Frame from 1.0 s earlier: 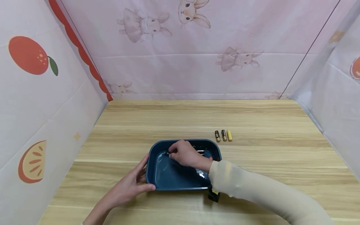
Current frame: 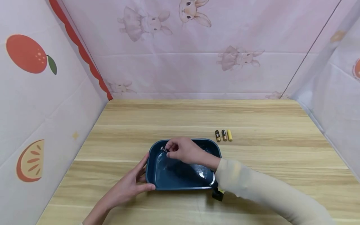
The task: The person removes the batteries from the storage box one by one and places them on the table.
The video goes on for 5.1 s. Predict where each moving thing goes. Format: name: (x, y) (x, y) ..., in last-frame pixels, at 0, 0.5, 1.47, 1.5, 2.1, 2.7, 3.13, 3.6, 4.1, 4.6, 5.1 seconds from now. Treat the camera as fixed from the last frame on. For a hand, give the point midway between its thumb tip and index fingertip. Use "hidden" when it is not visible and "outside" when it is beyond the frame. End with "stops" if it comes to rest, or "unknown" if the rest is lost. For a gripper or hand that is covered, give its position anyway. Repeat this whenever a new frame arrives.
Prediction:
black battery with white lettering: (165, 150) (183, 134) (226, 116) (227, 116) (241, 120) (244, 121) (240, 129) (237, 133) (235, 135) stops
right hand: (164, 153) (182, 138) (223, 119) (224, 119) (234, 120) (239, 121) (235, 129) (232, 134) stops

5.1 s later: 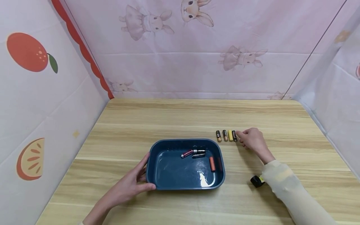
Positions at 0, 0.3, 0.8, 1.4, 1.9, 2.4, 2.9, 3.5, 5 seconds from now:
dark red battery: (187, 154) (187, 154) (187, 154) (187, 154) (187, 154) (187, 156) (189, 157) (206, 135) (253, 113)
right hand: (234, 136) (234, 133) (225, 126) (198, 141) (186, 150) (184, 155) (185, 158) (198, 138) (243, 116)

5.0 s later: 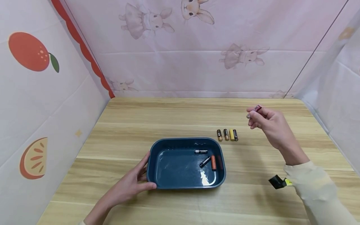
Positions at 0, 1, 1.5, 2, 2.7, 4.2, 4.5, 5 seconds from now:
dark red battery: (254, 112) (246, 132) (241, 135) stops
right hand: (244, 115) (240, 135) (238, 138) (237, 138) (240, 134) (196, 148) (193, 152) (192, 155)

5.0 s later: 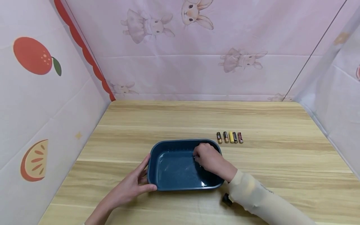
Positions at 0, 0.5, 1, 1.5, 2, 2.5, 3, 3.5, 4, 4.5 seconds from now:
black and silver battery: (196, 157) (196, 145) (220, 127) (246, 126) (249, 134) (247, 137) stops
right hand: (192, 157) (192, 140) (219, 125) (243, 126) (248, 134) (245, 139) (243, 140) (243, 139) (244, 137) (232, 130)

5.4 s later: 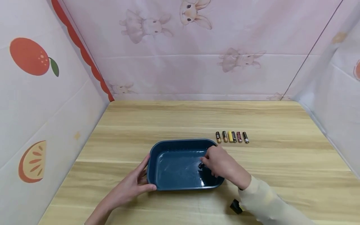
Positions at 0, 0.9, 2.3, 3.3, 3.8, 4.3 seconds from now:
black battery: (202, 164) (191, 157) (239, 113) (263, 119) (258, 130) (255, 136)
right hand: (201, 164) (189, 160) (236, 117) (259, 121) (253, 130) (250, 136)

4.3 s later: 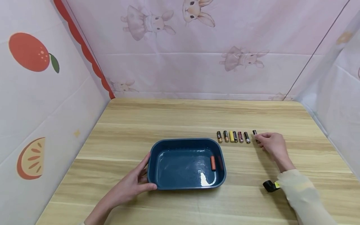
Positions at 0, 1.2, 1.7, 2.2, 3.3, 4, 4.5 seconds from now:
orange battery: (213, 163) (213, 163) (213, 163) (213, 163) (203, 166) (191, 162) (194, 152)
right hand: (252, 136) (251, 137) (243, 133) (213, 149) (201, 169) (188, 165) (190, 150)

